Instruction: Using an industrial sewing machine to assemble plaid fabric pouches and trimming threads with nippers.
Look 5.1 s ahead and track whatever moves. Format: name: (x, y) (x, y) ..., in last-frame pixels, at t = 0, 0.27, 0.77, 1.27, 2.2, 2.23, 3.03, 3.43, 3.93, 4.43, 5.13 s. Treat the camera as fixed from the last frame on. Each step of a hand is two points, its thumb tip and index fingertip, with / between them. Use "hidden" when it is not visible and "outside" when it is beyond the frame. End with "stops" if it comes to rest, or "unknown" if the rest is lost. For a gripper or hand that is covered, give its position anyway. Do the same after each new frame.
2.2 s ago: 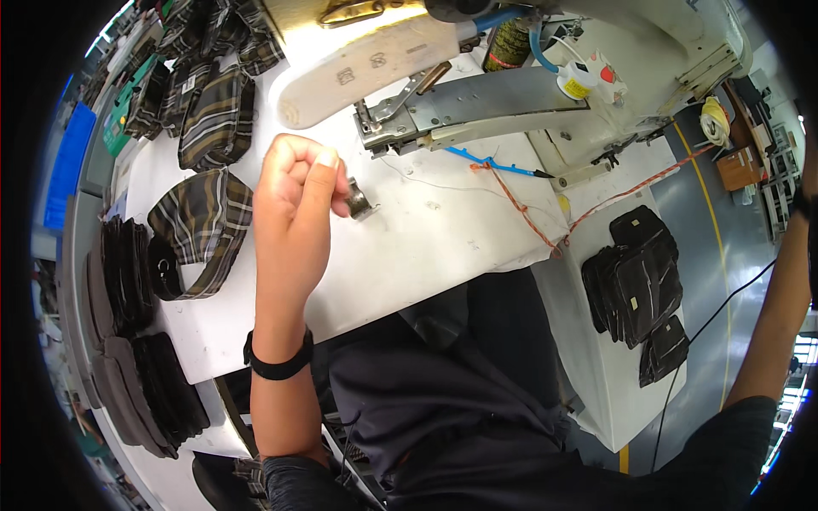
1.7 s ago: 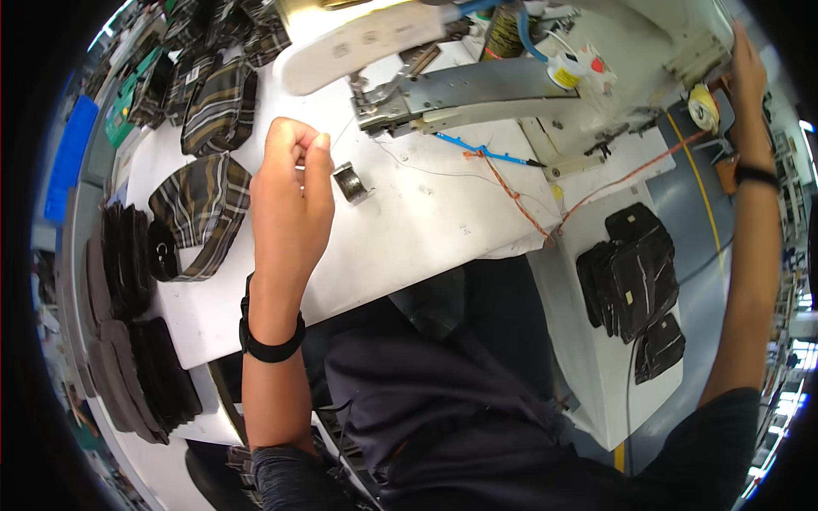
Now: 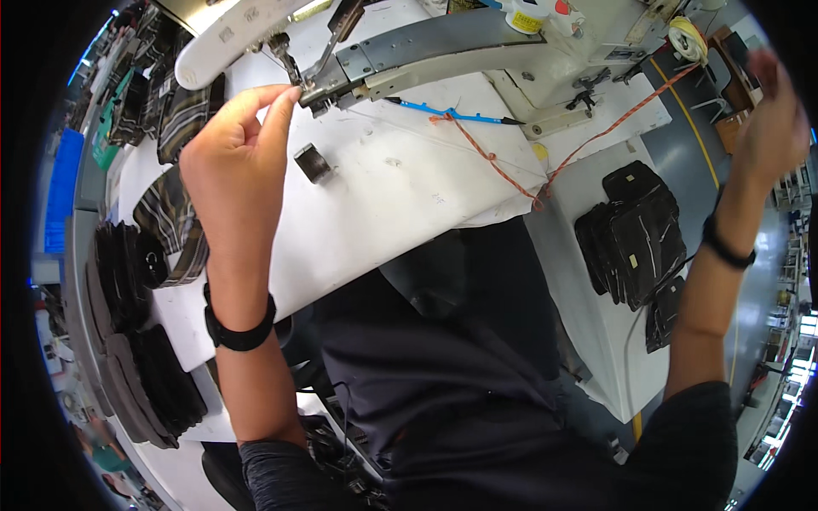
blue thread nippers: (447, 114) (432, 111) (440, 130) (635, 211) (571, 329) (572, 328) (446, 293) (435, 291) (446, 283) (441, 295) (434, 288)
thin sewing thread: (303, 89) (282, 101) (282, 114) (292, 117) (309, 123) stops
left hand: (290, 101)/(281, 94) (264, 117)/(256, 112) (269, 142)/(266, 139) (395, 282)/(403, 261) (493, 318)/(502, 315) (511, 329)/(517, 322) (436, 292)/(449, 271) (432, 283)/(441, 274) (430, 287)/(432, 268) (430, 308)/(434, 274) (426, 305)/(429, 269)
right hand: (772, 88)/(747, 59) (456, 123)/(448, 107) (463, 136)/(465, 131) (636, 206)/(642, 195) (570, 337)/(585, 323) (575, 337)/(591, 323) (476, 311)/(471, 297) (457, 317)/(451, 300) (482, 293)/(473, 272) (461, 310)/(453, 301) (443, 300)/(442, 300)

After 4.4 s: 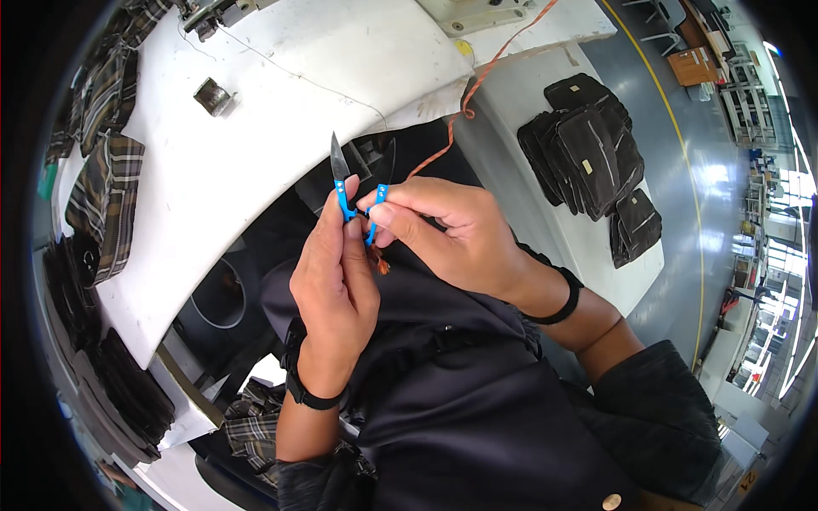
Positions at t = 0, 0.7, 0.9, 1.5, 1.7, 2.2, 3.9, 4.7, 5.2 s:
blue thread nippers: (358, 204) (352, 201) (358, 193) (423, 95) hidden hidden (353, 14) stops
thin sewing thread: (197, 47) (197, 47) (197, 51) (197, 66) (197, 70) (196, 83) (195, 36) (185, 32) (179, 42)
left hand: (349, 224)/(350, 183) (349, 226)/(347, 184) (357, 225)/(354, 186) (235, 53)/(234, 48) (221, 86)/(246, 74) (205, 117)/(228, 115) (189, 26)/(192, 37) (180, 36)/(190, 54) (148, 45)/(161, 46)
right hand: (382, 217)/(373, 209) (363, 211)/(364, 214) (369, 212)/(375, 215) (414, 71)/(384, 94) (360, 43)/(354, 64) (221, 93)/(237, 104) (513, 20)/outside unknown

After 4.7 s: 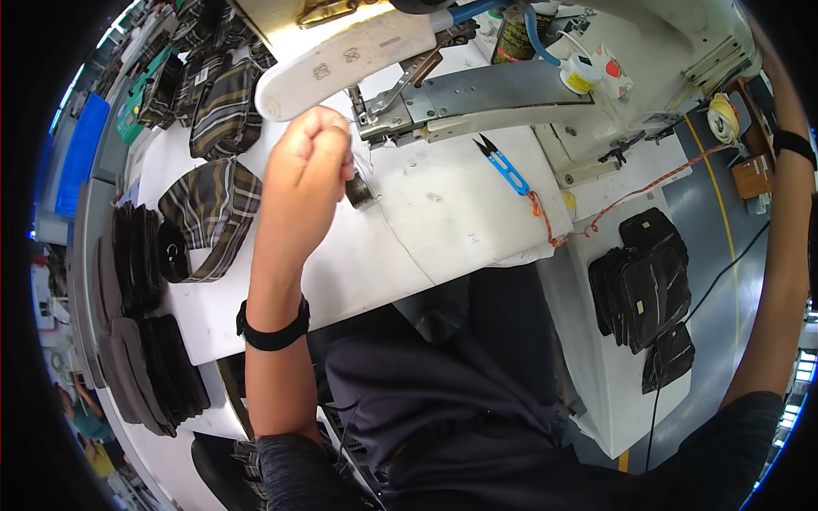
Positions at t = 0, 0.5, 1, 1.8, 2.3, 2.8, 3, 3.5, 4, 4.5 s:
curved metal bobbin cover: (359, 193) (359, 193) (359, 193) (361, 184) (343, 130) (350, 131) (352, 129) (373, 130) stops
thin sewing thread: (353, 125) (349, 138) (338, 161) (399, 157) (415, 152) (418, 153) (419, 155) (404, 157) (388, 178) (393, 160)
left hand: (346, 124)/(352, 147) (313, 120)/(326, 127) (319, 184)/(308, 172) (372, 207)/(348, 158) (357, 150)/(343, 111) (367, 150)/(356, 106) (368, 154)/(354, 105) (382, 145)/(362, 102) (352, 212)/(365, 186) (300, 66)/(350, 64)

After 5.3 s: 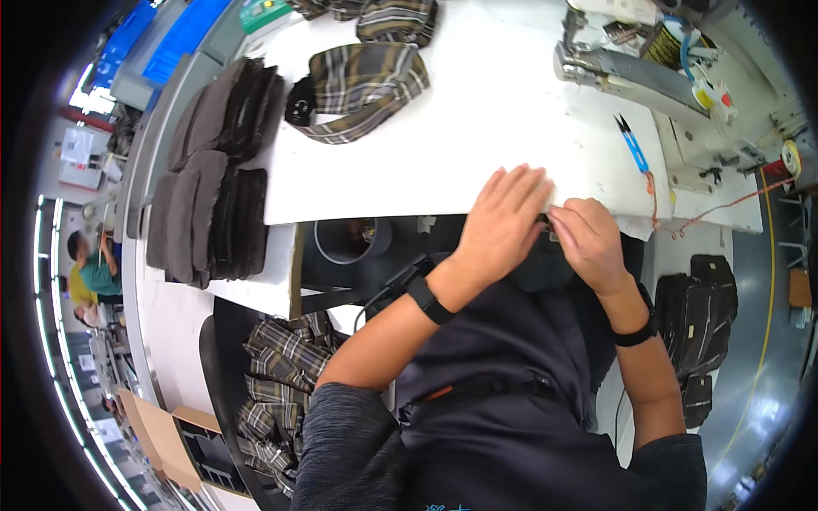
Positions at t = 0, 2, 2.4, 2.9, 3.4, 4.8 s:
plaid fabric pouch with zipper band: (360, 89) (360, 89) (371, 82) (388, 124) (494, 225) (486, 304)
left hand: (537, 225)/(550, 185) (402, 269)/(398, 256) (381, 121)/(378, 102) (376, 83)/(367, 86) (458, 179)/(468, 185) (485, 222)/(496, 231)
right hand: (554, 219)/(556, 211) (519, 301)/(517, 292) (541, 309)/(538, 299) (551, 309)/(550, 298) (570, 224)/(574, 200) (549, 268)/(542, 266)

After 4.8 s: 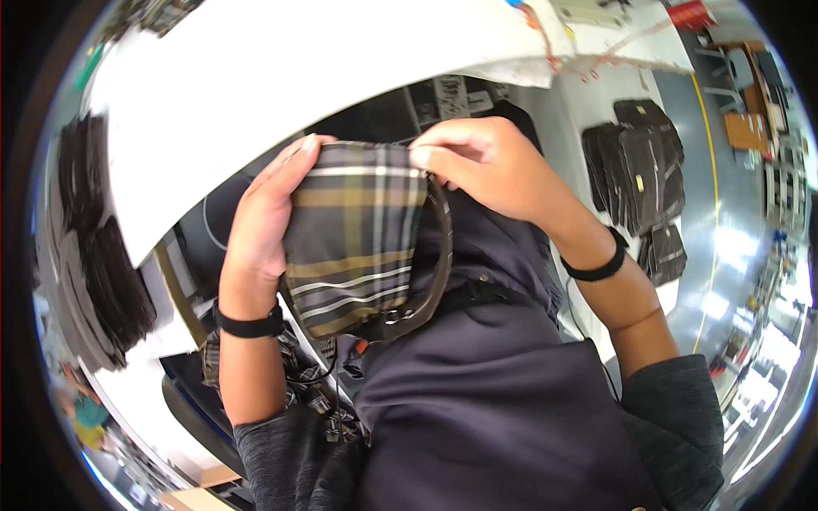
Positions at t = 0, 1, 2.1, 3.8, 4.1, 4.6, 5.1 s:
plaid fabric pouch with zipper band: (362, 236) (370, 213) (399, 211) (233, 165) (229, 149) (254, 68) (288, 64)
left hand: (313, 140)/(337, 144) (308, 140)/(344, 148) (349, 184)/(365, 136) (133, 172)/(147, 152) (137, 124)/(155, 114) (187, 53)/(206, 52) (185, 104)/(183, 113)
right hand: (418, 161)/(411, 161) (376, 308)/(373, 289) (383, 293)/(368, 283) (507, 226)/(507, 233) (606, 177)/(598, 177) (660, 214)/(649, 208) (582, 270)/(582, 247)

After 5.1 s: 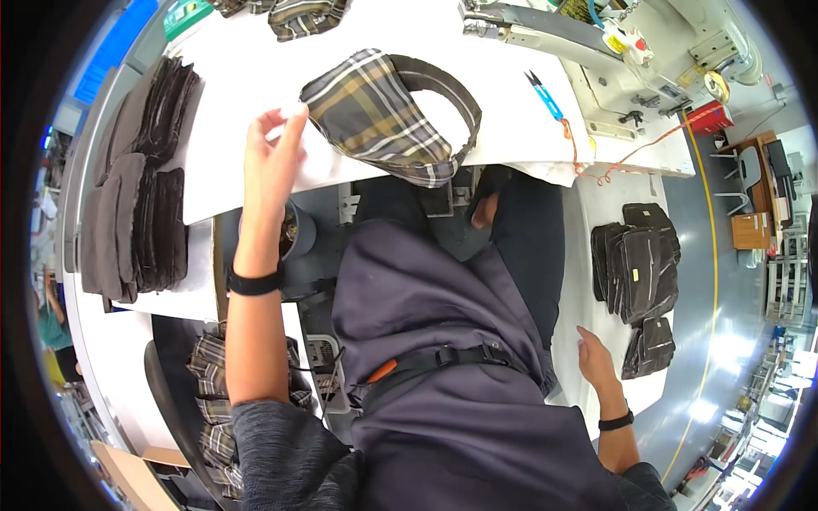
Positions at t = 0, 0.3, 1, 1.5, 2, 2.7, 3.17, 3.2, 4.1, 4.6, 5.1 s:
plaid fabric pouch with zipper band: (386, 118) (383, 118) (389, 160) (379, 159) (416, 164) (422, 187) (433, 194) (434, 194) (426, 220) (435, 224) (412, 209)
left hand: (302, 111)/(287, 117) (333, 123)/(328, 123) (390, 94)/(395, 89) (355, 88)/(361, 92) (400, 99)/(409, 84) (394, 124)/(404, 106) (388, 142)/(405, 122) (389, 141)/(406, 122) (391, 167)/(386, 160) (392, 167)/(396, 157) (381, 155)/(374, 146)
right hand: (576, 352)/(579, 331) (580, 306)/(580, 286) (432, 94)/(432, 96) (438, 106)/(440, 118) (446, 120)/(441, 122) (444, 149)/(439, 148) (454, 148)/(453, 145) (455, 149)/(454, 146) (444, 169)/(451, 182) (450, 173)/(453, 185) (441, 168)/(451, 183)

